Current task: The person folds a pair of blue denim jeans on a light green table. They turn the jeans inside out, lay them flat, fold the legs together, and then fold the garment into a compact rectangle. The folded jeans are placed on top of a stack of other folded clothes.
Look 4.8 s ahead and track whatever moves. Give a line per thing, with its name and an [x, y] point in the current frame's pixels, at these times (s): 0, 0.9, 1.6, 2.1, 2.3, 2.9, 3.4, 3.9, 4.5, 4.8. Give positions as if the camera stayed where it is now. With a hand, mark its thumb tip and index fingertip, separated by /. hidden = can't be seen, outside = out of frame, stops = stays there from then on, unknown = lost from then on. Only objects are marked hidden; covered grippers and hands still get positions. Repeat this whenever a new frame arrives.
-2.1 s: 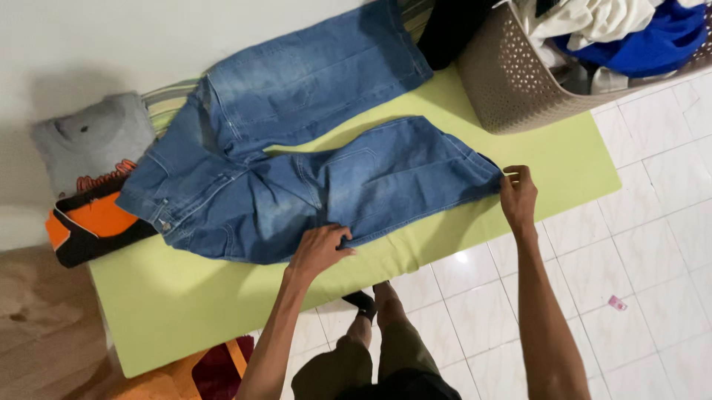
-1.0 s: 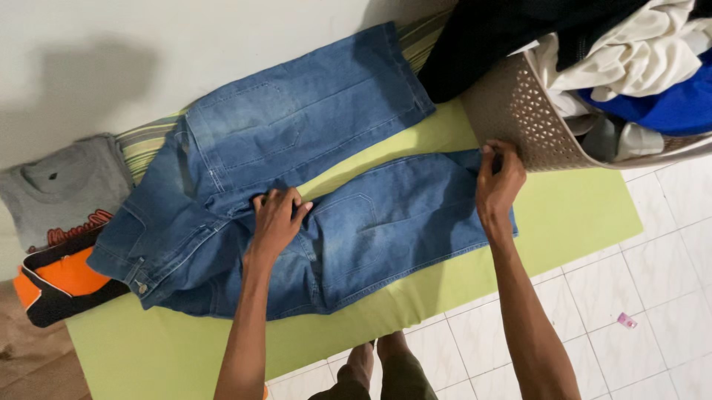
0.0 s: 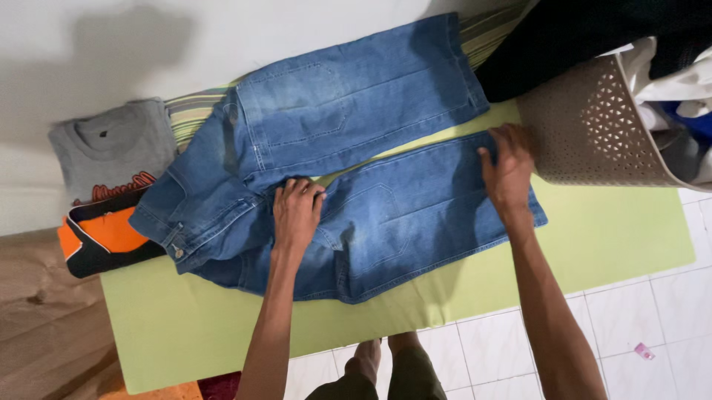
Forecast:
blue denim jeans: [328, 191] [338, 179] [336, 186] [342, 178] [325, 194] [317, 195] [292, 208] [300, 203] [283, 192] [266, 192]
left hand: [322, 196]/[319, 190] [332, 194]/[335, 184] [423, 230]/[420, 193] [369, 220]/[362, 193] [291, 231]/[284, 210] [221, 251]/[195, 250] [191, 274]/[181, 275] [191, 291]/[207, 283] [205, 288]/[214, 280] [197, 290]/[203, 284]
right hand: [481, 152]/[491, 133] [465, 171]/[476, 146] [477, 195]/[496, 171] [450, 198]/[471, 171] [360, 217]/[367, 186] [307, 225]/[311, 199] [208, 259]/[201, 229] [185, 218]/[172, 206] [159, 187]/[153, 173] [136, 176]/[132, 167]

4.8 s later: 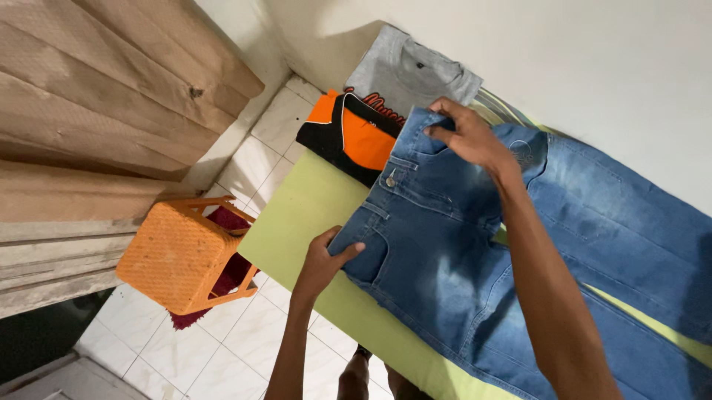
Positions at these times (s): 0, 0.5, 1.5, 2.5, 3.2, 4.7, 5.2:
blue denim jeans: [512, 247] [517, 234] [489, 222] [497, 247] [489, 252] [482, 247] [506, 256]
left hand: [364, 244]/[358, 237] [340, 224]/[332, 214] [320, 219]/[315, 222] [392, 179]/[397, 151] [416, 148]/[425, 126] [455, 143]/[457, 125] [426, 129]/[423, 118]
right hand: [425, 130]/[426, 120] [391, 115]/[392, 98] [373, 124]/[380, 95] [458, 181]/[469, 164] [557, 224]/[575, 210] [623, 228]/[636, 216] [688, 273]/[698, 272]

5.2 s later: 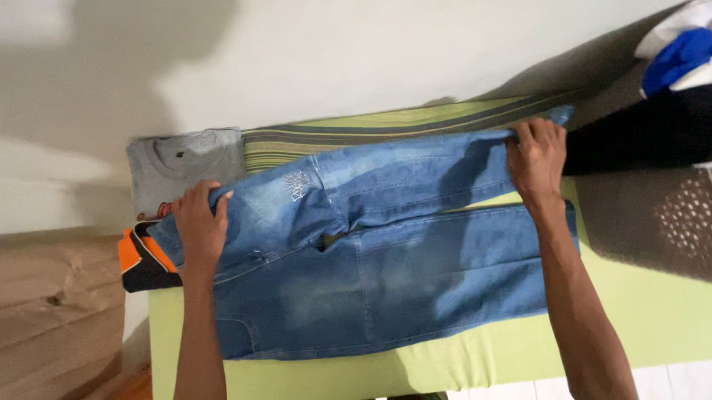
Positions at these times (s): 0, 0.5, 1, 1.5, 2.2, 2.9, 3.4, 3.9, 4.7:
blue denim jeans: [367, 239] [389, 267] [396, 295] [395, 294] [402, 286] [410, 293] [407, 299] [391, 291] [400, 280]
left hand: [228, 194]/[217, 188] [250, 266]/[255, 246] [271, 326]/[266, 307] [289, 356]/[279, 341] [419, 295]/[412, 270] [432, 287]/[428, 259] [340, 290]/[331, 268] [263, 282]/[250, 266] [254, 278]/[240, 273]
right hand: [509, 139]/[511, 134] [578, 247]/[571, 232] [596, 290]/[591, 269] [568, 302]/[581, 287] [568, 281]/[595, 276] [596, 290]/[619, 279] [498, 285]/[511, 264] [337, 256]/[340, 239] [321, 214]/[329, 210]

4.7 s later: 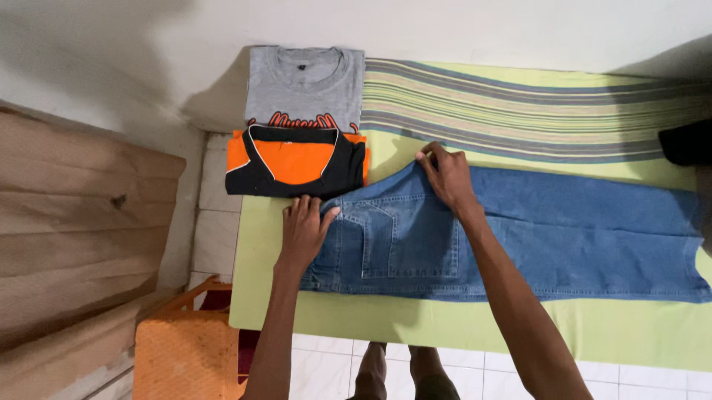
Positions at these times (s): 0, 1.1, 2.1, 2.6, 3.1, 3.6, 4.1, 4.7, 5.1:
blue denim jeans: [495, 233] [481, 236] [482, 238] [479, 231] [484, 226] [483, 225] [488, 237] stops
left hand: [337, 211]/[320, 205] [419, 167]/[398, 183] [414, 173]/[407, 157] [402, 229]/[393, 196] [354, 227]/[335, 198] [346, 227]/[330, 198] [382, 248]/[377, 224] [402, 299]/[418, 280] [400, 289]/[412, 277]
right hand: [418, 156]/[424, 154] [473, 179]/[486, 177] [476, 182]/[491, 163] [499, 226]/[518, 203] [447, 227]/[464, 199] [422, 228]/[433, 201] [529, 260]/[536, 244] [583, 299]/[587, 280] [577, 305]/[586, 283]

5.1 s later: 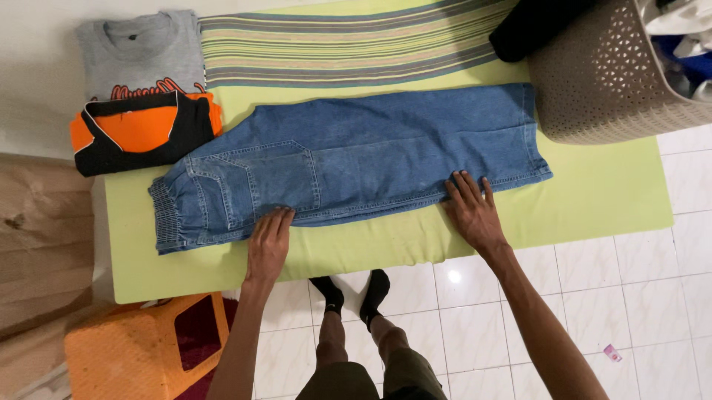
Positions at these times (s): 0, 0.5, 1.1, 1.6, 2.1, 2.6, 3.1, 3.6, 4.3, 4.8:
blue denim jeans: [356, 159] [359, 167] [355, 169] [353, 161] [363, 120] [369, 67] [353, 99] [337, 104] stops
left hand: [282, 225]/[289, 210] [272, 245]/[271, 224] [278, 235]/[277, 220] [276, 222]/[267, 198] [225, 181]/[223, 160] [195, 87]/[188, 66] [225, 74]/[222, 66] [226, 73]/[235, 56] [328, 91]/[320, 57] [390, 101]/[386, 68]
right hand: [447, 205]/[450, 183] [486, 192]/[480, 171] [508, 183]/[499, 171] [523, 171]/[519, 157] [587, 99]/[578, 85] [665, 19]/[664, 10] [551, 15]/[546, 4] [478, 27]/[474, 7] [439, 57]/[454, 28] [455, 55]/[471, 28]

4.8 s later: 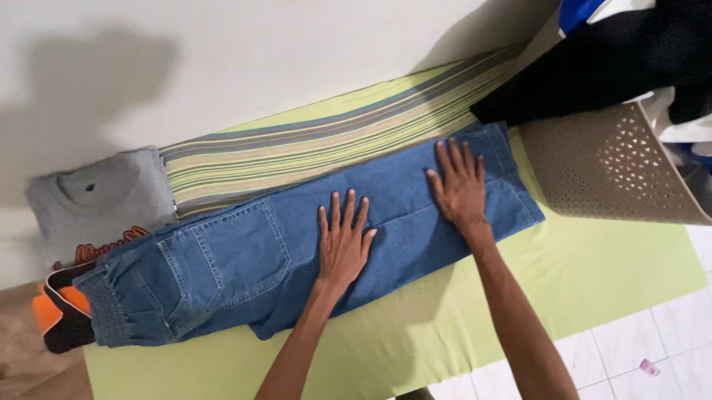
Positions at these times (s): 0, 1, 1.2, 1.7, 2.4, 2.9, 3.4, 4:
blue denim jeans: [323, 242] [330, 239] [332, 239] [319, 249] [280, 268] [270, 255] [270, 252] [275, 251]
left hand: [374, 231]/[364, 200] [470, 209]/[462, 176] [463, 204]/[454, 174] [392, 214]/[380, 186] [265, 262]/[250, 237] [222, 316]/[236, 298] [233, 325]/[237, 305] [200, 320]/[210, 300]
right hand: [432, 172]/[443, 143] [471, 156]/[484, 125] [490, 168]/[512, 141] [498, 179]/[511, 167] [342, 231]/[343, 208] [286, 277]/[291, 254] [280, 325]/[262, 302] [293, 326]/[269, 310]

